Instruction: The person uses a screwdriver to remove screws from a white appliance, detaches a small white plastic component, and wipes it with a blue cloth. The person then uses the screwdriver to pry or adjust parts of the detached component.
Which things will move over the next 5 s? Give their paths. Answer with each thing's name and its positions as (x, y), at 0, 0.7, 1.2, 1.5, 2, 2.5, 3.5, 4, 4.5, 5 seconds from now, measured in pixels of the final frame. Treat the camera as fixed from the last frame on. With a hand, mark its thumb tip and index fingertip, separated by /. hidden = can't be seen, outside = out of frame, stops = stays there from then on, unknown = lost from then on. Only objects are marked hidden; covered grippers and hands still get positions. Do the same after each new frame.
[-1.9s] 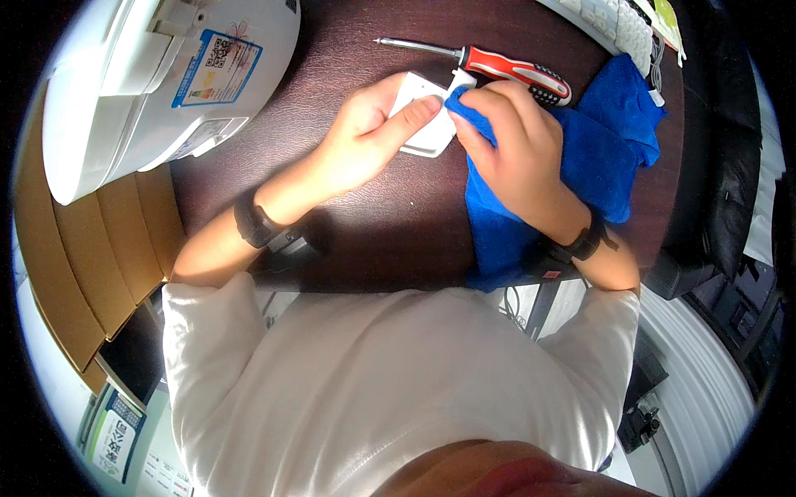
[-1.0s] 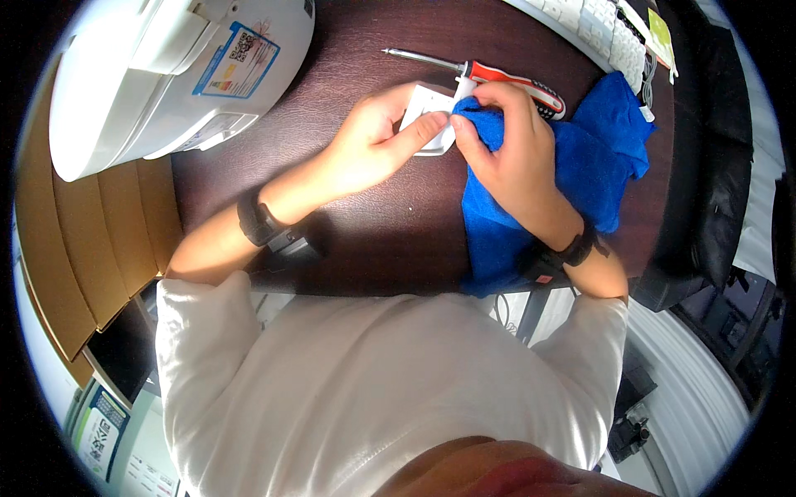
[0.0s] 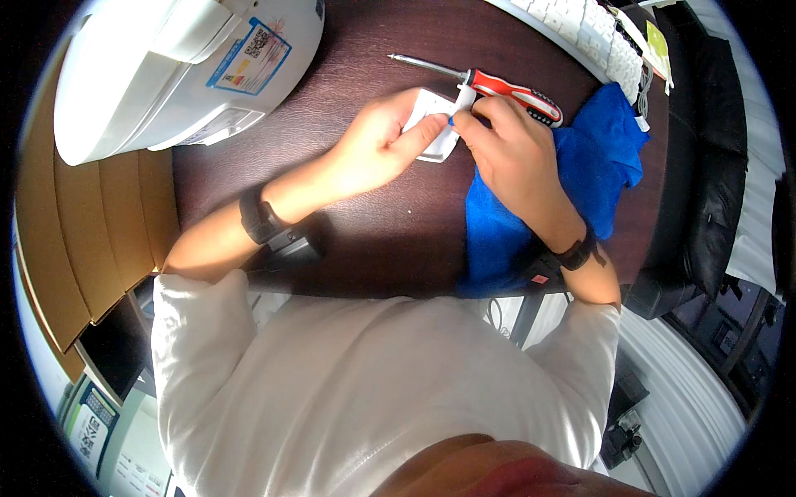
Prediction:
small white plastic component: (434, 123) (513, 155) (525, 254) (516, 225) (502, 136) (486, 122) (490, 122) (486, 110) (505, 135) (499, 138)
blue cloth: (572, 184) (488, 237) (591, 152) (595, 149) (479, 235) (483, 224) (501, 222) (479, 221) (479, 231) (501, 227)
left hand: (441, 124)/(449, 119) (474, 211)/(478, 157) (472, 258)/(459, 254) (460, 229)/(508, 218) (479, 182)/(470, 160) (472, 186)/(470, 153) (477, 183)/(475, 136) (452, 147)/(473, 119) (470, 185)/(482, 151) (478, 216)/(477, 157)
right hand: (459, 132)/(461, 119) (500, 179)/(521, 160) (463, 261)/(475, 248) (467, 220)/(482, 199) (509, 166)/(494, 128) (495, 142)/(480, 118) (502, 130)/(464, 116) (469, 146)/(502, 110) (484, 158)/(513, 140) (484, 166)/(462, 141)

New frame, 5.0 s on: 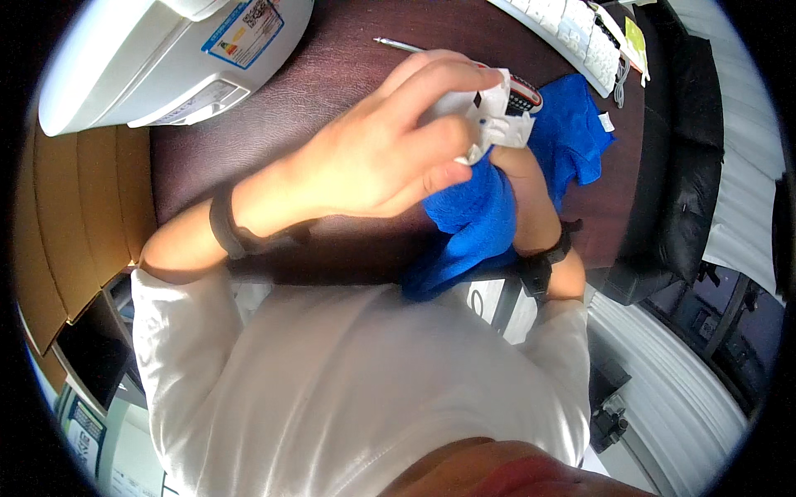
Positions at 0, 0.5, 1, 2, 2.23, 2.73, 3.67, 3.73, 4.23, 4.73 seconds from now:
small white plastic component: (485, 114) (489, 134) (494, 129) (493, 130) (495, 129) (495, 139) (482, 123) (482, 123) (481, 123) (419, 79)
blue cloth: (485, 205) (491, 210) (464, 219) (471, 218) (478, 217) (494, 215) (476, 209) (474, 211) (497, 209) (505, 186)
left hand: (467, 188)/(462, 134) (460, 204)/(460, 153) (466, 203)/(477, 146) (471, 203)/(461, 154) (467, 206)/(465, 152) (468, 211)/(469, 155) (464, 190)/(462, 139) (463, 191)/(458, 141) (463, 178)/(457, 135) (380, 22)/(436, 46)
right hand: (467, 145)/(445, 122) (473, 160)/(446, 130) (461, 156)/(488, 130) (482, 159)/(485, 125) (487, 150)/(480, 111) (488, 179)/(460, 154) (478, 131)/(486, 111) (481, 132)/(496, 113) (473, 136)/(441, 133) (496, 104)/(510, 85)

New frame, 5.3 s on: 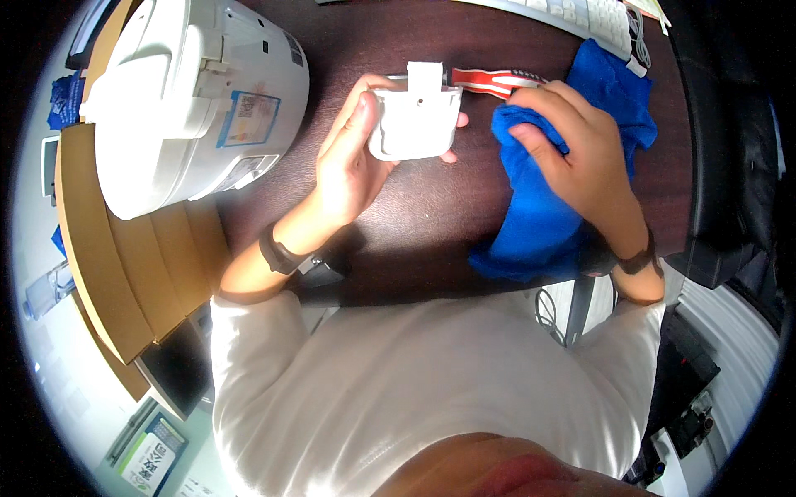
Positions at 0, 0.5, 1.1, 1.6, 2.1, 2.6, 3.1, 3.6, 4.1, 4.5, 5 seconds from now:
small white plastic component: (415, 119) (431, 134) (453, 134) (459, 143) (459, 148) (463, 145) (466, 141) (471, 136) (436, 113) (444, 125) (428, 107)
blue cloth: (541, 199) (586, 160) (515, 210) (501, 220) (493, 224) (487, 231) (503, 220) (499, 220) (516, 198) (499, 221) (503, 207)
left hand: (357, 90)/(409, 91) (400, 126)/(434, 122) (443, 187)/(443, 153) (452, 203)/(449, 164) (452, 214)/(450, 166) (464, 206)/(453, 166) (470, 203)/(453, 170) (467, 198)/(456, 163) (456, 159)/(432, 130) (465, 173)/(440, 134) (453, 161)/(428, 126)
right hand: (514, 130)/(515, 102) (462, 149)/(472, 126) (462, 153)/(459, 141) (467, 159)/(483, 143) (463, 173)/(481, 149) (472, 167)/(488, 162) (483, 156)/(513, 154) (482, 155)/(504, 154) (504, 148)/(515, 122) (479, 152)/(472, 133) (496, 142)/(490, 132)

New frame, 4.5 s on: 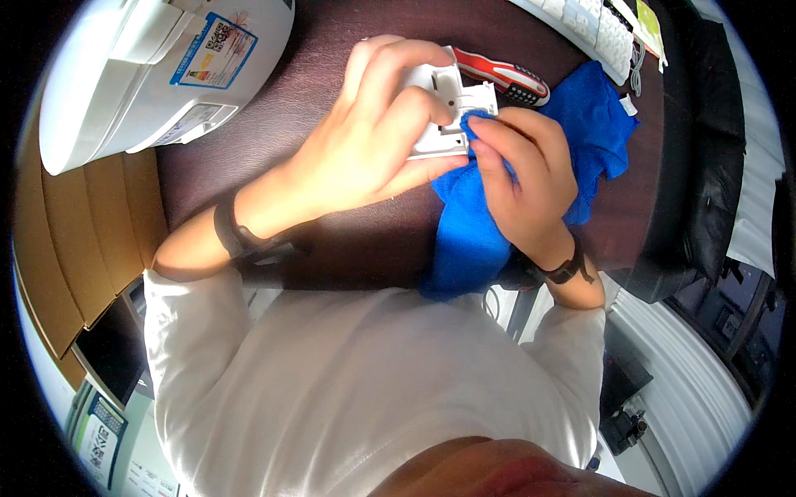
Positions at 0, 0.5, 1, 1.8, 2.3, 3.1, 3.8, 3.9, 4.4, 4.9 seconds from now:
small white plastic component: (442, 104) (429, 81) (433, 103) (433, 108) (433, 107) (439, 119) (441, 123) (441, 125) (427, 108) (460, 128)
blue cloth: (483, 217) (487, 203) (482, 225) (491, 243) (494, 238) (488, 243) (484, 244) (483, 246) (490, 236) (495, 240)
left hand: (451, 160)/(438, 113) (441, 144)/(427, 102) (442, 152)/(428, 131) (437, 160)/(424, 140) (434, 164)/(427, 136) (438, 174)/(436, 146) (433, 175)/(432, 148) (432, 176)/(434, 151) (438, 168)/(437, 132) (454, 182)/(459, 90)
right hand: (470, 141)/(473, 120) (491, 134)/(490, 122) (470, 146)/(464, 120) (466, 153)/(458, 129) (480, 153)/(480, 134) (467, 160)/(465, 137) (464, 163)/(460, 140) (463, 164)/(462, 142) (476, 162)/(495, 142) (469, 168)/(493, 154)

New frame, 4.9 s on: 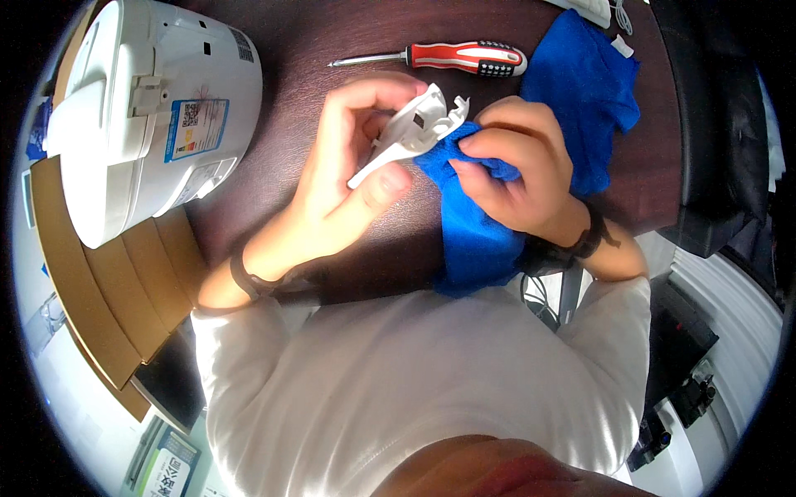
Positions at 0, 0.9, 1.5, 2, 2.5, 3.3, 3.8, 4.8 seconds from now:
small white plastic component: (410, 129) (405, 134) (416, 146) (417, 149) (415, 149) (378, 112) (401, 126) (393, 120)
blue cloth: (488, 230) (484, 227) (487, 228) (485, 229) (489, 225) (491, 205) (490, 222) (486, 219)
left hand: (412, 185)/(406, 91) (425, 175)/(417, 81) (431, 184)/(428, 109) (436, 190)/(423, 110) (434, 196)/(423, 109) (350, 88)/(404, 63) (373, 92)/(418, 90) (362, 87)/(415, 101)
right hand: (448, 162)/(460, 143) (455, 152)/(436, 131) (454, 161)/(447, 143) (457, 163)/(451, 145) (457, 168)/(449, 153) (453, 146)/(467, 120) (432, 136)/(424, 114) (435, 122)/(427, 98)

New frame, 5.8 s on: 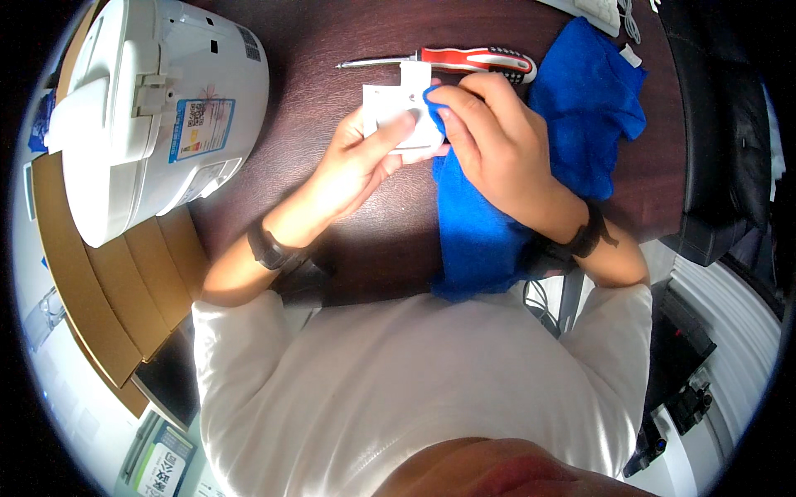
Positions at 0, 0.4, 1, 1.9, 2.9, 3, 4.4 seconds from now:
blue cloth: (490, 224) (486, 226) (482, 225) (488, 220) (494, 219) (493, 218) (509, 184)
right hand: (445, 115)/(438, 95) (439, 125)/(427, 96) (437, 126)/(423, 89) (435, 117)/(428, 97) (440, 141)/(444, 124) (443, 137)/(447, 119) (484, 75)/(487, 47)

